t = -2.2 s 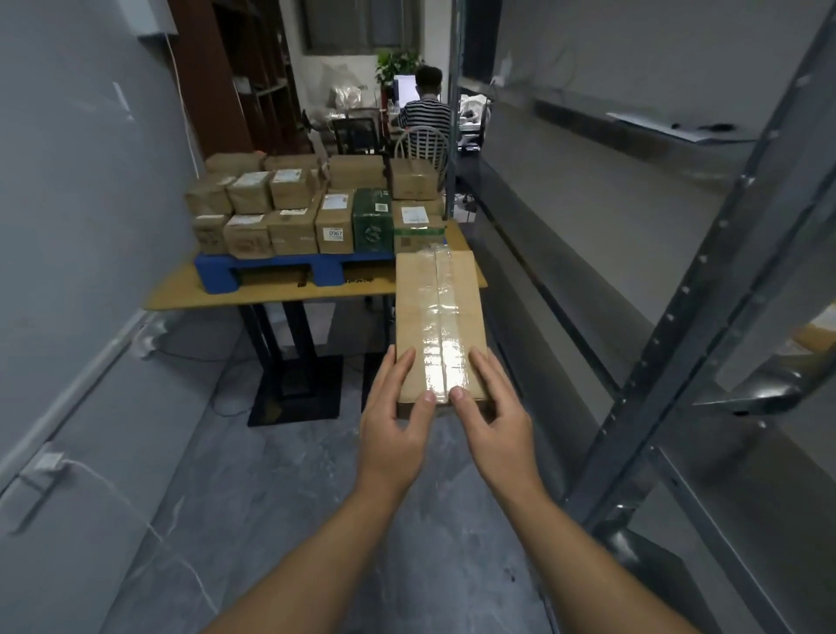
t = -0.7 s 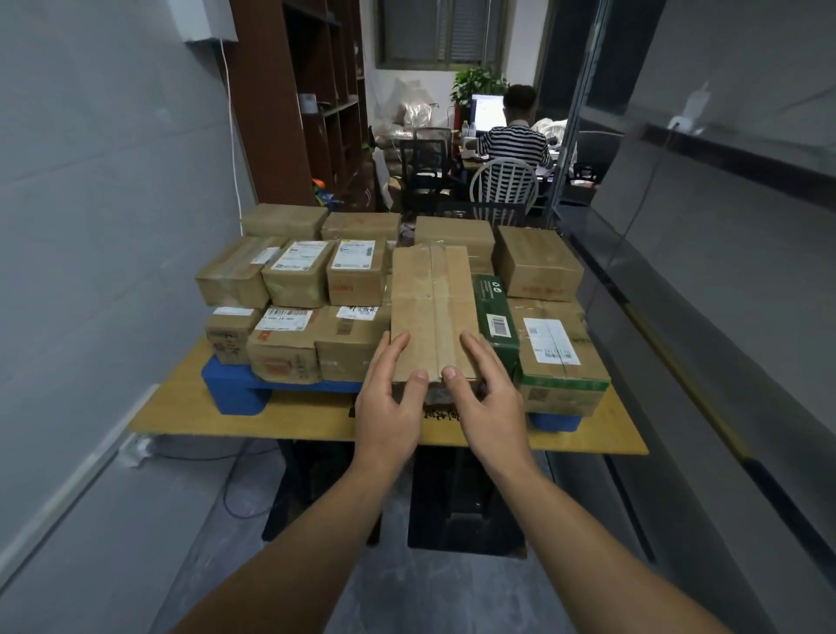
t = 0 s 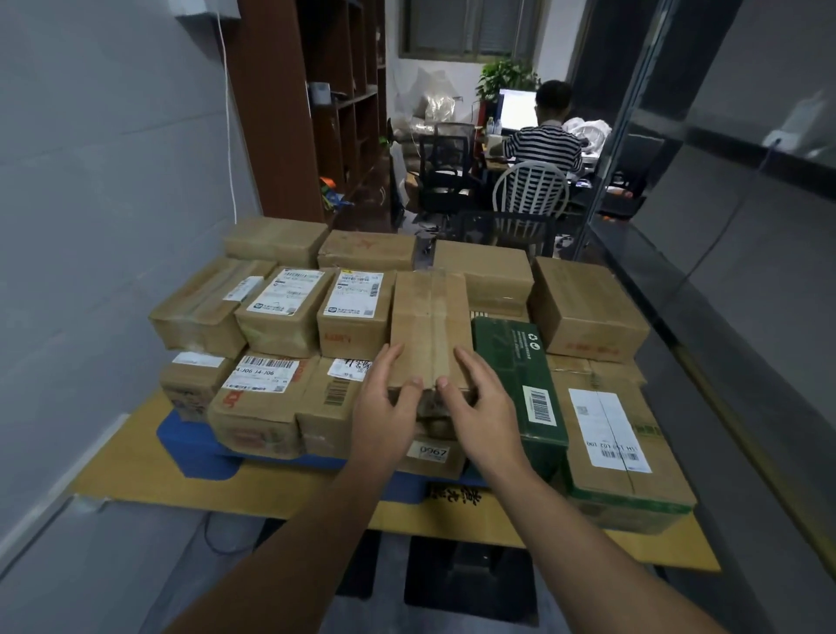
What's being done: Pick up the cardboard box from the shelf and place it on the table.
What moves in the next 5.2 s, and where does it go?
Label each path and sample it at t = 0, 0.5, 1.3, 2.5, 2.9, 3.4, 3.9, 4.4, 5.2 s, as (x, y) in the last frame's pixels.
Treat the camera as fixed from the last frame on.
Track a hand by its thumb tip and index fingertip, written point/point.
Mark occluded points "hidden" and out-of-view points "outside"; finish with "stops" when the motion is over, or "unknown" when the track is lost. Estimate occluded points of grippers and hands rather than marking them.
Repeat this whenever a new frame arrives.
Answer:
narrow taped cardboard box: (431, 332) (421, 319) (418, 316) (421, 356) stops
left hand: (414, 373)/(401, 341) (401, 354)/(393, 327) (398, 349)/(386, 323) outside unknown
right hand: (442, 376)/(457, 344) (425, 356)/(442, 328) (425, 354)/(442, 327) outside unknown

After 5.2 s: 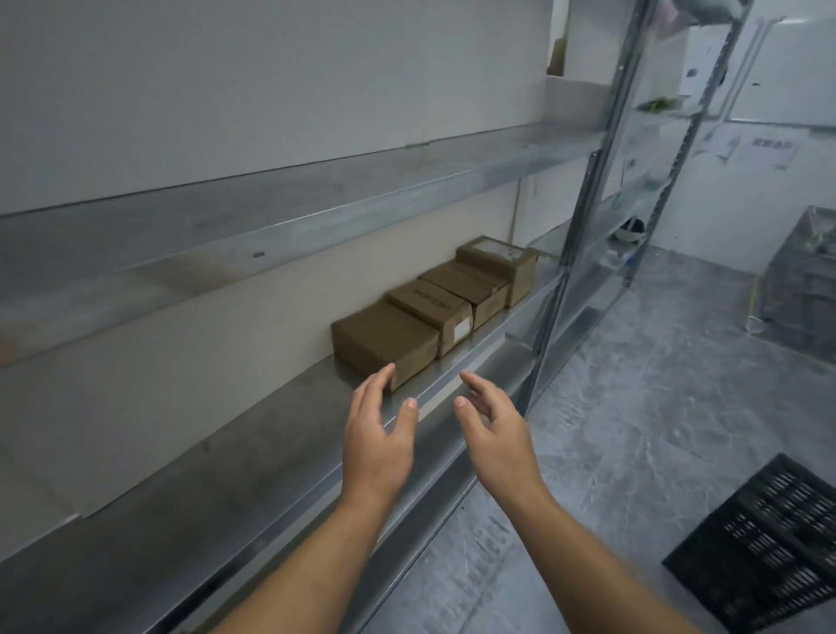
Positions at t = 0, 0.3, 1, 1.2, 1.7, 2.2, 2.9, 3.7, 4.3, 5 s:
plain flat cardboard box: (384, 341) (384, 341) (386, 340) (385, 342) (388, 350) (336, 366) outside hidden hidden hidden
left hand: (410, 397)/(398, 361) (410, 363)/(397, 335) (389, 353)/(361, 342) (387, 352)/(358, 344) (385, 365)/(355, 357) (355, 396)/(317, 384) outside unknown
right hand: (458, 395)/(459, 367) (453, 353)/(452, 333) (433, 330)/(431, 316) (436, 332)/(435, 322) (433, 344)/(426, 331) (385, 362)/(372, 342) outside unknown

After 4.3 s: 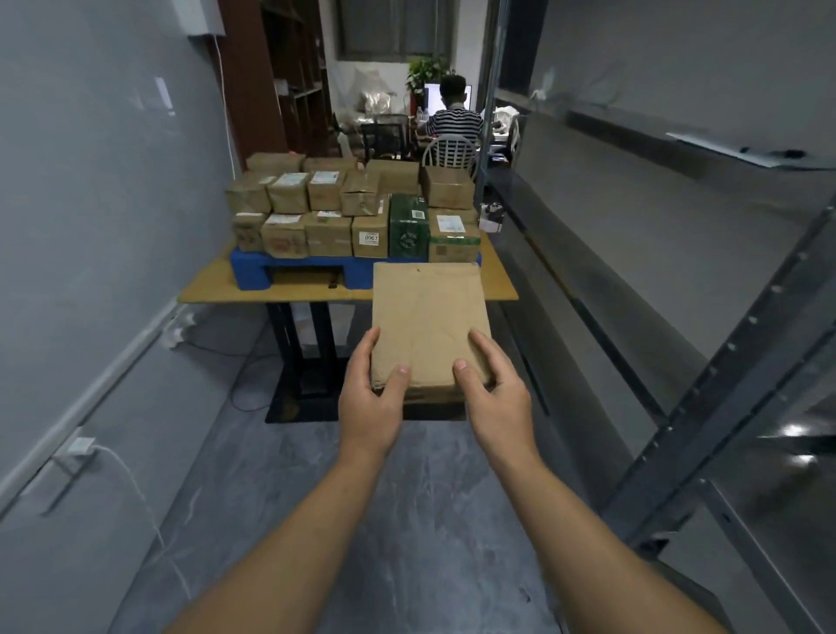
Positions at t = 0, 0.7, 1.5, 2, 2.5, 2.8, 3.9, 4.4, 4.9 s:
plain flat cardboard box: (430, 328) (392, 242) (450, 198) (452, 202) (451, 205) (451, 204) (457, 212) (457, 212) hidden
left hand: (404, 364)/(376, 325) (373, 254)/(355, 231) (438, 202)/(423, 187) (445, 201)/(428, 191) (444, 200)/(428, 191) (442, 198)/(428, 189) (466, 228)/(470, 209) (567, 296)/(585, 275) (828, 615)/outside
right hand: (458, 361)/(471, 328) (404, 253)/(417, 234) (462, 201)/(471, 191) (465, 203)/(471, 197) (465, 201)/(470, 197) (464, 201)/(469, 196) (490, 232)/(502, 224) (599, 318)/(625, 310) outside

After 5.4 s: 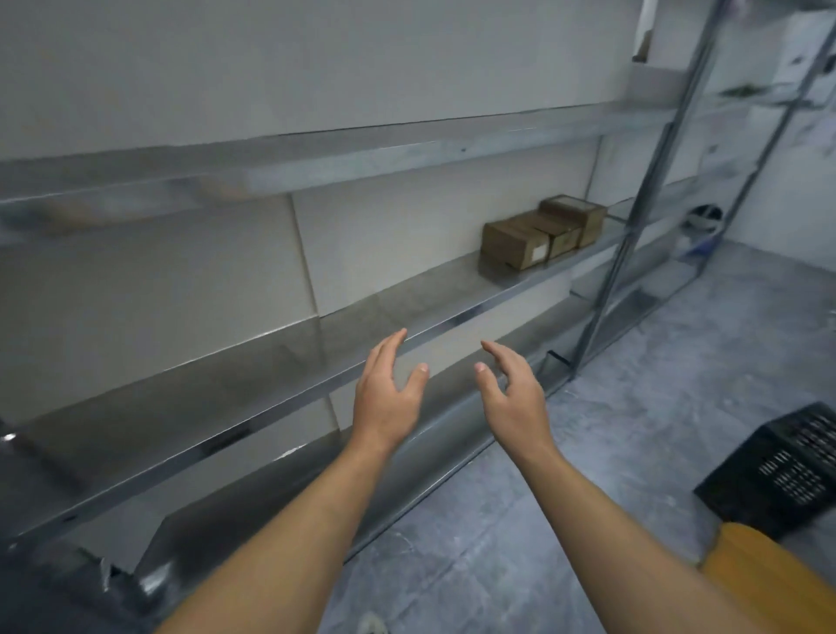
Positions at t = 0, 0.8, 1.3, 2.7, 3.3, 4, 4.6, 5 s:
CECEBEAR cardboard box: (515, 244) (515, 244) (515, 244) (514, 239) (498, 241) (459, 284) (407, 461) outside
left hand: (421, 365)/(405, 329) (522, 256)/(512, 234) (538, 237)/(527, 220) (522, 242)/(506, 233) (518, 246)/(500, 234) (498, 293)/(479, 288) (472, 453)/(451, 488) (309, 601)/outside
right hand: (480, 362)/(480, 339) (553, 262)/(556, 249) (569, 233)/(569, 223) (536, 236)/(532, 231) (521, 240)/(512, 231) (498, 279)/(479, 255) (458, 421)/(422, 402) (276, 566)/(214, 559)

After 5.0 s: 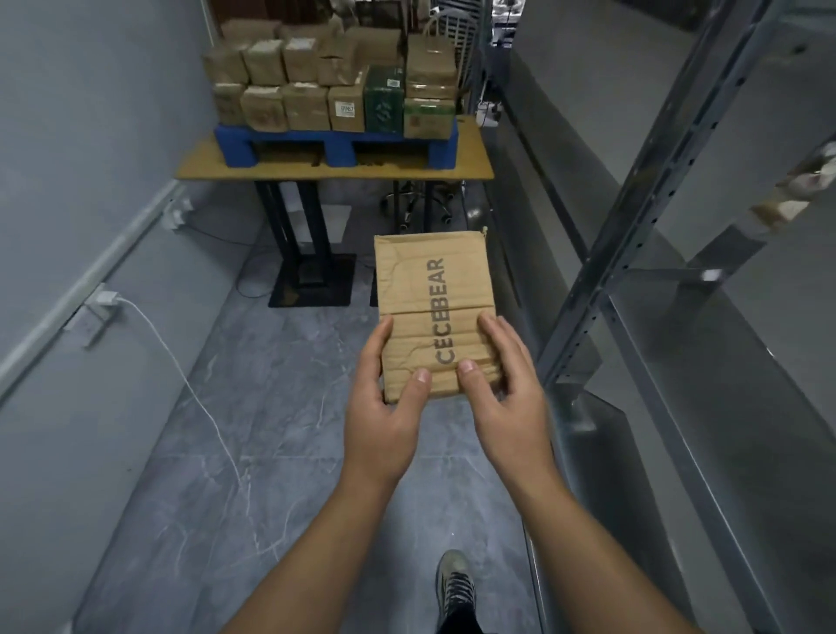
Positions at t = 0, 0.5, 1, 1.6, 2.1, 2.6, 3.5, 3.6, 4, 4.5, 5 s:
CECEBEAR cardboard box: (436, 314) (406, 220) (352, 128) (361, 77) (375, 43) (376, 51) (380, 45) stops
left hand: (423, 368)/(391, 316) (399, 252)/(370, 220) (339, 148)/(320, 123) (350, 87)/(332, 69) (365, 44)/(352, 40) (362, 43)/(353, 43) (366, 45)/(357, 34) (365, 45)/(357, 33) (365, 43)/(356, 31) (361, 37)/(351, 24) (380, 40)/(376, 23)
right hand: (461, 358)/(480, 311) (429, 246)/(437, 206) (363, 145)/(369, 112) (372, 89)/(384, 67) (383, 47)/(395, 37) (384, 50)/(396, 42) (387, 42)/(397, 38) (387, 42)/(398, 37) (385, 41)/(398, 33) (385, 34)/(392, 27) (399, 31)/(403, 20)

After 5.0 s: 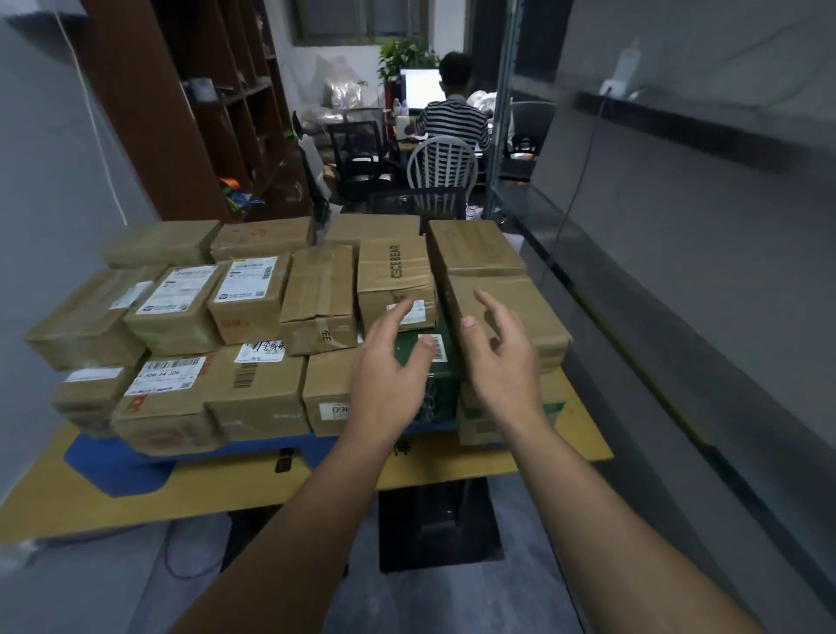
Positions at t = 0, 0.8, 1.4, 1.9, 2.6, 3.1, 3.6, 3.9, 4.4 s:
left hand: (427, 335)/(411, 295) outside unknown
right hand: (469, 315)/(474, 285) outside unknown

